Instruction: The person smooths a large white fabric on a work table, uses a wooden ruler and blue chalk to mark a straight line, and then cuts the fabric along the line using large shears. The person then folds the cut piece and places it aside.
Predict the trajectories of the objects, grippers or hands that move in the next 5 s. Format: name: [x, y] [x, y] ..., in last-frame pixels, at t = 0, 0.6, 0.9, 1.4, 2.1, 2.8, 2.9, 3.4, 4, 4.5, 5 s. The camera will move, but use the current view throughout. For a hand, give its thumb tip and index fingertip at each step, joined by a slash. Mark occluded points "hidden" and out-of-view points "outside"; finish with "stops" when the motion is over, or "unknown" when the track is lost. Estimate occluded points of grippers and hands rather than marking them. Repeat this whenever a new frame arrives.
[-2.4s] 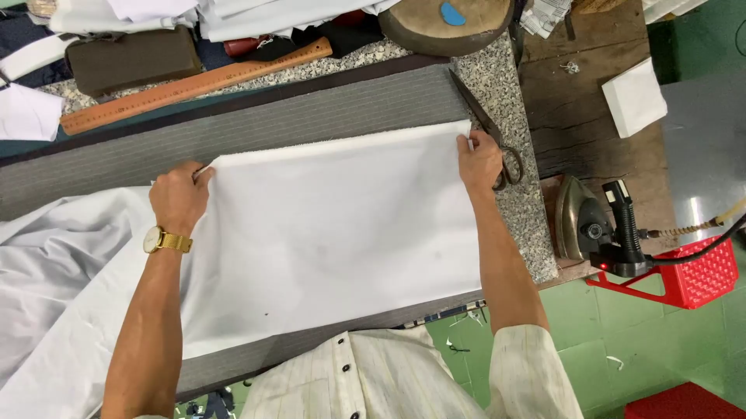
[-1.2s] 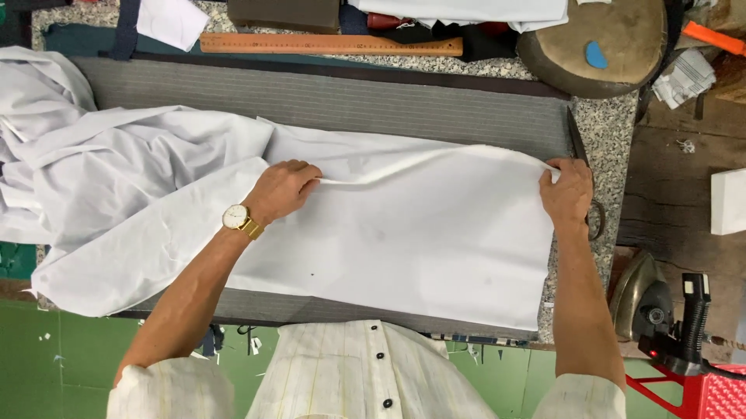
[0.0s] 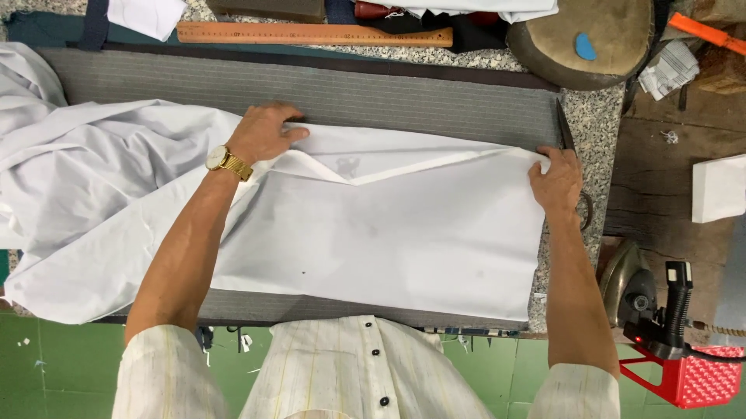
left hand: [308, 129]/[302, 120] [322, 185]/[319, 155] [293, 172]/[297, 162] [291, 157]/[297, 147] [288, 181]/[291, 170] [280, 198]/[287, 189] [278, 195]/[284, 185] [243, 199]/[246, 207] [279, 136]/[273, 134] [281, 133]/[275, 127] [284, 133]/[282, 127]
right hand: [539, 164]/[541, 149] [540, 164]/[545, 149] [541, 162]/[544, 152] [542, 160]/[544, 152] [529, 158]/[533, 140] [524, 162]/[522, 156] [526, 164]/[525, 158] [573, 228]/[570, 221] [534, 161]/[538, 161] [531, 161]/[553, 144] [531, 159]/[534, 154]

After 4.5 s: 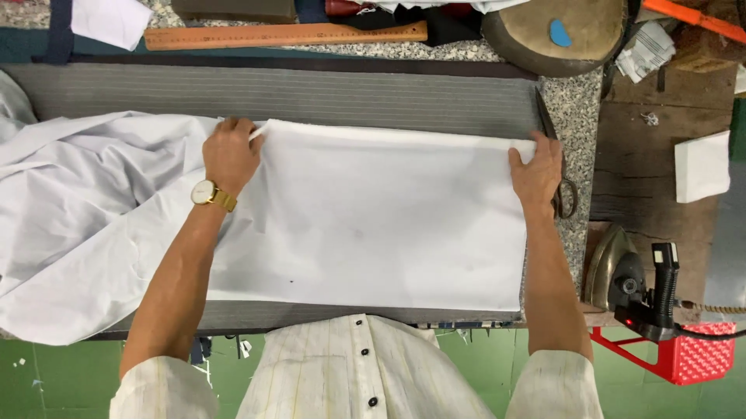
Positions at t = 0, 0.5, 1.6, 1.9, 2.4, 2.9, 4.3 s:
large white fabric: [274, 215] [273, 214] [256, 188] [243, 184] [247, 192] [258, 194] [263, 194]
left hand: [258, 139]/[252, 133] [262, 138]/[260, 132] [312, 202]/[302, 168] [316, 211]/[304, 173] [322, 173]/[310, 140] [308, 129]/[296, 97] [280, 116]/[279, 94]
right hand: [512, 153]/[532, 135] [513, 151]/[515, 146] [474, 204]/[506, 184] [471, 207]/[508, 188] [508, 137]/[518, 126] [505, 130]/[516, 123] [510, 148]/[521, 148]

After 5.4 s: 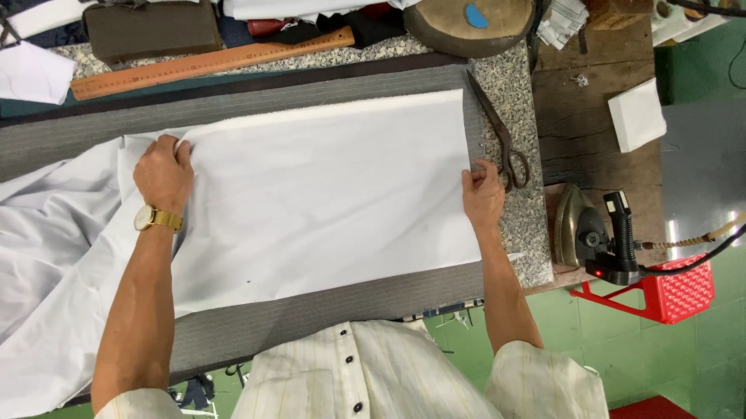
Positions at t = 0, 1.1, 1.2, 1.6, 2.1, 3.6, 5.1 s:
large white fabric: [221, 219] [209, 215] [213, 212] [213, 212] [213, 212] [184, 227] [203, 218]
left hand: [183, 144]/[177, 151] [267, 166]/[254, 138] [287, 179]/[278, 146] [316, 200]/[308, 164] [340, 225]/[337, 192] [239, 299]/[248, 297] [267, 154]/[251, 125]
right hand: [466, 171]/[477, 162] [410, 190]/[438, 157] [394, 200]/[419, 163] [356, 222]/[373, 187] [415, 235]/[438, 208] [298, 273]/[280, 236] [387, 157]/[402, 129]

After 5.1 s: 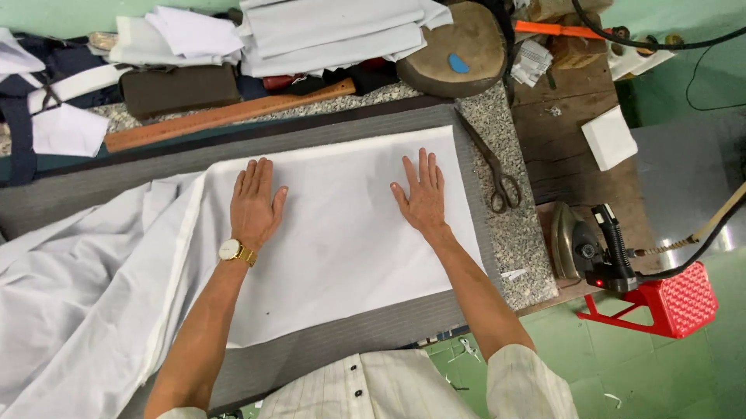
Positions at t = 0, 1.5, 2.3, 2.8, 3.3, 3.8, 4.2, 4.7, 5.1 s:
large white fabric: [227, 254] [227, 254] [227, 254] [214, 251] [211, 256] [219, 247] [221, 251] [216, 254] [203, 257]
left hand: [285, 186]/[270, 162] [355, 275]/[343, 246] [282, 292]/[266, 269] [205, 342]/[214, 358] [169, 342]/[166, 346] [167, 224]/[156, 226] [146, 218]/[142, 221] [143, 257]/[130, 266] [134, 250]/[104, 244]
right hand: [393, 184]/[405, 158] [420, 260]/[439, 235] [422, 262]/[442, 239] [274, 287]/[267, 259] [236, 298]/[228, 266] stops

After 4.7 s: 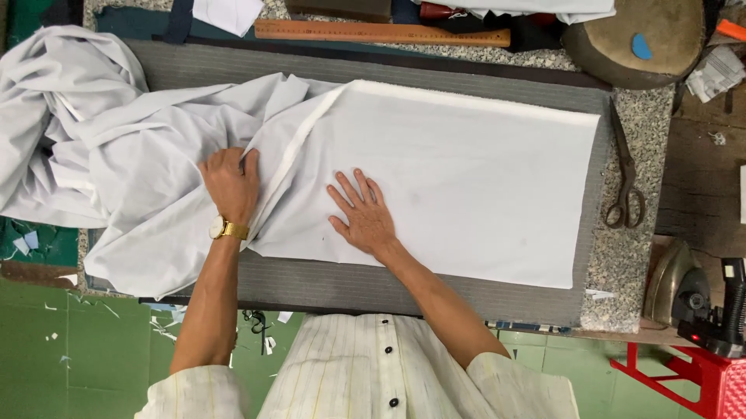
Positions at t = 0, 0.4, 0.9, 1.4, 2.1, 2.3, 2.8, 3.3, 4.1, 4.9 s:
wooden ruler: [384, 31] [384, 31] [384, 31] [384, 31] [384, 31] [384, 31] [384, 31] [384, 31] [395, 40] [496, 240]
left hand: [258, 150]/[245, 155] [263, 140]/[241, 125] [383, 229]/[379, 199] [388, 235]/[380, 202] [388, 234]/[380, 200] [388, 233]/[380, 199] [386, 233]/[378, 199] [372, 97]/[362, 86] [336, 45]/[337, 32] [430, 237]/[445, 218]
right hand: [329, 218]/[328, 188] [329, 218]/[327, 188] [511, 243]/[538, 226] [536, 254]/[565, 239] [537, 257]/[564, 239] [537, 257]/[563, 239] [535, 255]/[562, 237] [546, 257]/[572, 238] [550, 257]/[572, 241] [586, 269]/[613, 259]

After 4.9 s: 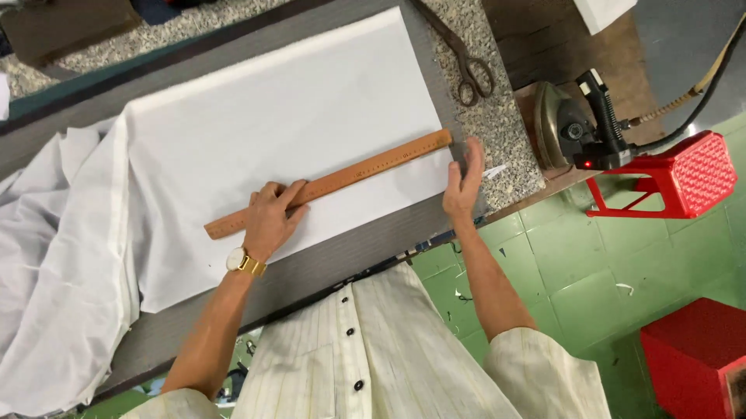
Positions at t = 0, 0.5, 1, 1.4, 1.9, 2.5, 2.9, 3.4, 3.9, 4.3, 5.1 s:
large metal shears: [456, 49] [456, 49] [456, 47] [455, 48] [429, 161] [252, 285] [252, 291] [366, 282] [453, 116] [442, 90] [442, 97]
left hand: [304, 208]/[303, 184] [303, 214]/[302, 195] [304, 217]/[300, 196] [302, 212]/[299, 199] [238, 238]/[227, 222] [194, 216]/[187, 195] [187, 219]/[182, 204] [191, 309]/[192, 298] [272, 266]/[270, 254] [297, 252]/[293, 239] [279, 285]/[275, 275]
right hand: [454, 159]/[472, 137] [483, 104]/[484, 85] [468, 87]/[468, 76] [476, 89]/[472, 64] [442, 201]/[434, 179] [263, 315]/[269, 293] [259, 324]/[267, 301] [361, 317]/[362, 295] [442, 153]/[461, 131] [439, 114]/[452, 85] outside

